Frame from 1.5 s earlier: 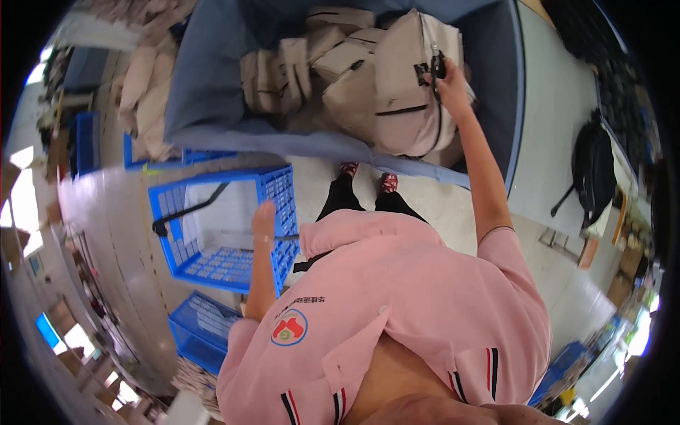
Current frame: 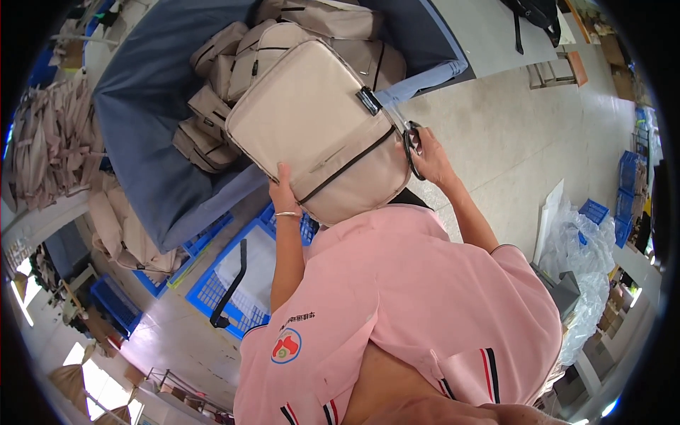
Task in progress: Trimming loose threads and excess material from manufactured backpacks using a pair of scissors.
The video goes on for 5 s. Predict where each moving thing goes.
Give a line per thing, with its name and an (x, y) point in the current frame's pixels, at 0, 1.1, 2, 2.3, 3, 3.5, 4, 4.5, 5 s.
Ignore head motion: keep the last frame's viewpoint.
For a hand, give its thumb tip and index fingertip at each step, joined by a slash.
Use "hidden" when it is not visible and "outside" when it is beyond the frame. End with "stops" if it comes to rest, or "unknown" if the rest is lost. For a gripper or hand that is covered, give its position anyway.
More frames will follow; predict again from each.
black-handled scissors: (406, 132) (386, 115) (379, 93) (365, 84) (432, 60) (382, 90) (390, 113) (379, 113) (377, 117)
beige backpack with black zipper: (319, 133) (318, 133) (319, 131) (317, 131) (250, 148) (289, 159) (314, 137) stops
left hand: (282, 164)/(278, 160) (285, 164)/(280, 159) (285, 185)/(285, 182) (293, 191)/(295, 187) (210, 211)/(208, 207) (256, 106)/(258, 102) (317, 81)/(316, 83) (317, 83)/(316, 86) (318, 87)/(317, 89)
right hand: (400, 144)/(412, 131) (379, 130)/(401, 121) (371, 105)/(392, 102) (358, 97)/(383, 96) (417, 75)/(417, 76) (382, 106)/(388, 92) (391, 133)/(402, 108) (381, 133)/(393, 110) (381, 134)/(393, 118)

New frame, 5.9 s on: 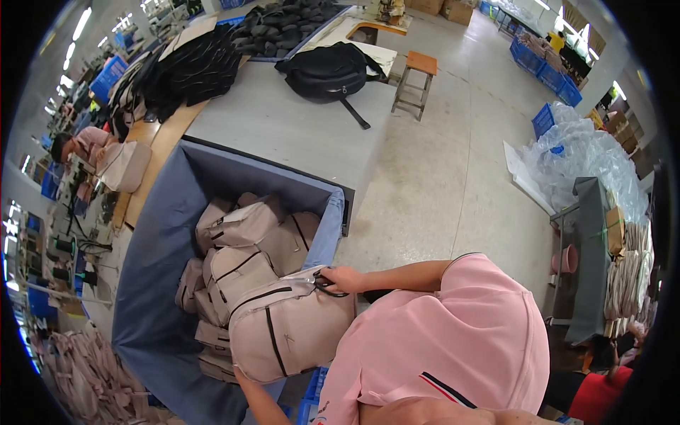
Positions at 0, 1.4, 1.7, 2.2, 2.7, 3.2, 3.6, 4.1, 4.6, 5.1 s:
black-handled scissors: (317, 280) (329, 267) (318, 269) (320, 272) (290, 259) (299, 265) (264, 277) (285, 280) (303, 278) (295, 278)
beige backpack with black zipper: (291, 327) (278, 314) (278, 316) (279, 315) (280, 324) (278, 327) (248, 382) (275, 339) (283, 334) (282, 330)
left hand: (245, 328)/(248, 326) (354, 316)/(353, 317) (354, 317)/(353, 317) (354, 315)/(352, 316) (346, 333)/(343, 335) (302, 375)/(302, 375) (260, 411)/(255, 410) (232, 332)/(229, 331) (230, 314)/(230, 312) (230, 311)/(231, 308)
right hand: (323, 291)/(326, 280) (335, 283)/(344, 261) (322, 287)/(335, 264) (321, 286)/(336, 268) (294, 270)/(301, 260) (305, 280)/(311, 275) (266, 291)/(248, 284) (291, 290)/(290, 278) (318, 288)/(308, 262) (312, 283)/(305, 266)

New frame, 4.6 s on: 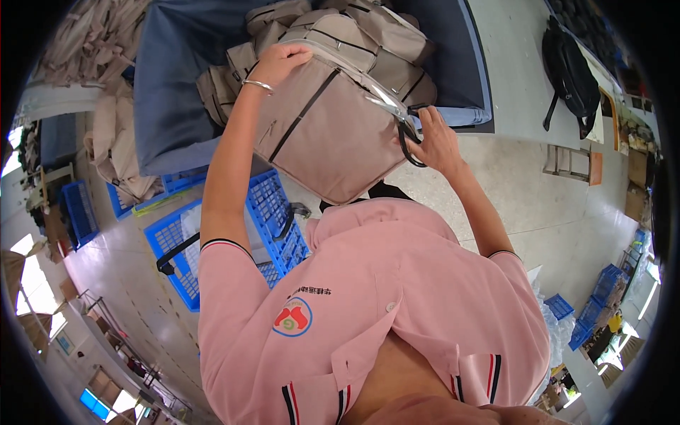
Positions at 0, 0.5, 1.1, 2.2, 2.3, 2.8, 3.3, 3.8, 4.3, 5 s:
black-handled scissors: (402, 117) (393, 108) (390, 102) (391, 87) (381, 84) (344, 79) (369, 94) (397, 183) (407, 161) (415, 139)
beige backpack with black zipper: (329, 125) (333, 124) (332, 125) (332, 111) (315, 117) (204, 251) (207, 221) stops
beige backpack with black zipper: (344, 40) (344, 40) (344, 40) (344, 40) (344, 40) (344, 40) (344, 40) (328, 62) (298, 47) (343, 128)
left hand: (309, 56)/(309, 55) (311, 55)/(312, 55) (311, 55)/(312, 55) (308, 161)/(303, 158) (293, 171)/(289, 169) (205, 278)/(208, 281) (188, 183)/(189, 183) (309, 84)/(289, 81) (270, 69)/(270, 69) (293, 178)/(291, 173)
right hand: (399, 138)/(422, 115) (397, 128)/(412, 113) (390, 123)/(411, 107) (386, 102)/(396, 97) (374, 98)/(385, 96) (335, 90)/(343, 91) (358, 105)/(374, 112) (378, 190)/(388, 199) (389, 166)/(397, 175) (398, 148)/(405, 153)

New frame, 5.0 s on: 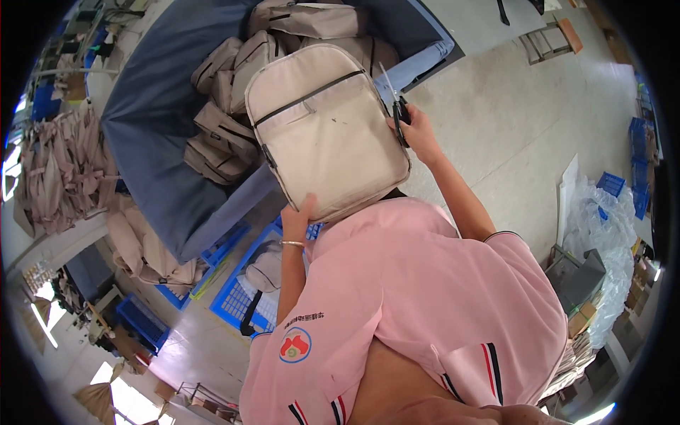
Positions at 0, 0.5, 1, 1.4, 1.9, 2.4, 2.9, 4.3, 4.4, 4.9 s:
black-handled scissors: (397, 103) (404, 138) (396, 135) (397, 132) (388, 120) (421, 111) (344, 130) (320, 122) (321, 122) (313, 117)
beige backpack with black zipper: (327, 132) (334, 132) (334, 131) (333, 131) (327, 134) (238, 237) (263, 173) (263, 157) stops
left hand: (312, 198)/(309, 194) (308, 192)/(305, 187) (309, 194)/(306, 188) (308, 193)/(305, 189) (306, 201)/(304, 197) (222, 239)/(209, 226) (219, 119)/(219, 112) (226, 113)/(227, 104) stops
right hand: (388, 120)/(397, 121) (396, 152)/(418, 142) (387, 145)/(408, 146) (386, 141)/(408, 141) (380, 130)/(401, 135) (409, 114)/(407, 122) (339, 144)/(350, 136) (320, 141)/(338, 124) (321, 141)/(338, 124) (313, 135)/(329, 116)

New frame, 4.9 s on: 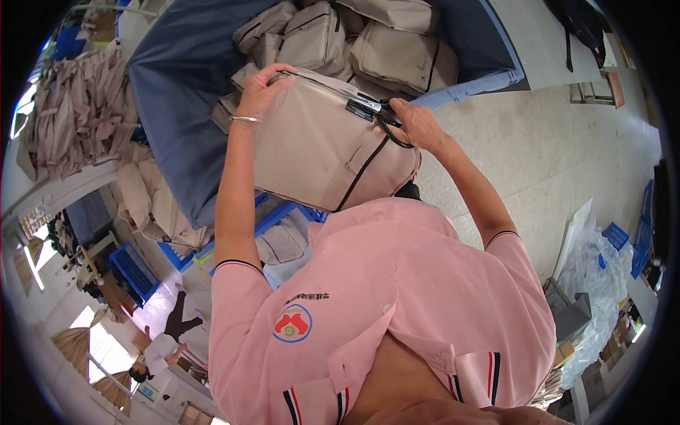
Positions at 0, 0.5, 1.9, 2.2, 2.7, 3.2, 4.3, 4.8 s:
black-handled scissors: (380, 109) (400, 110) (455, 145) (453, 145) (453, 145) (450, 136) (456, 91) (419, 117)
beige backpack with black zipper: (333, 141) (331, 137) (387, 118) (385, 117) (384, 116) (384, 116) (383, 121) (331, 147)
left hand: (292, 80)/(293, 73) (265, 90)/(276, 96) (420, 191)/(423, 183) (419, 190)/(422, 183) (419, 191)/(421, 183) (417, 193)/(419, 185) (336, 167)/(330, 165) (280, 187)/(274, 183)
right hand: (378, 129)/(397, 113) (390, 125)/(407, 120) (444, 158)/(469, 156) (442, 159)/(464, 161) (440, 159)/(460, 163) (438, 148)/(459, 155) (448, 106)/(455, 107) (423, 119)/(416, 96)

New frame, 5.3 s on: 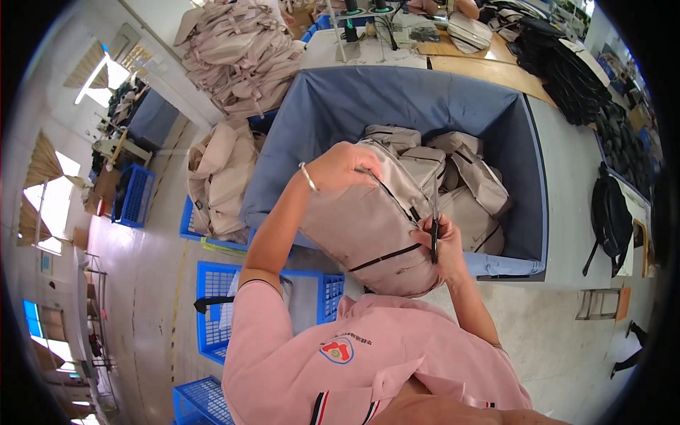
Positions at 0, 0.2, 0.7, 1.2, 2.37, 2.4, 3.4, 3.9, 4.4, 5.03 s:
black-handled scissors: (435, 220) (431, 217) (437, 239) (425, 234) (422, 234) (421, 233) (428, 230) (431, 228) (454, 245) (488, 255)
beige backpack with black zipper: (369, 220) (373, 225) (383, 227) (381, 224) (378, 223) (378, 223) (373, 220) (369, 221) (384, 226) (400, 244)
left hand: (373, 181)/(379, 174) (382, 182)/(385, 175) (394, 181)/(395, 178) (393, 181)/(395, 179) (393, 183)/(395, 182) (393, 183)/(395, 182) (367, 174)/(358, 157) (347, 247)/(336, 247) (363, 255)/(354, 248) (364, 287)/(351, 275)
right hand: (414, 233)/(427, 226) (411, 226)/(424, 222) (425, 242)/(439, 244) (414, 246)/(434, 243) (417, 244)/(432, 242) (416, 243)/(432, 241) (414, 234)/(430, 245) (418, 231)/(432, 244) (448, 237)/(446, 250) (488, 242)/(485, 253)

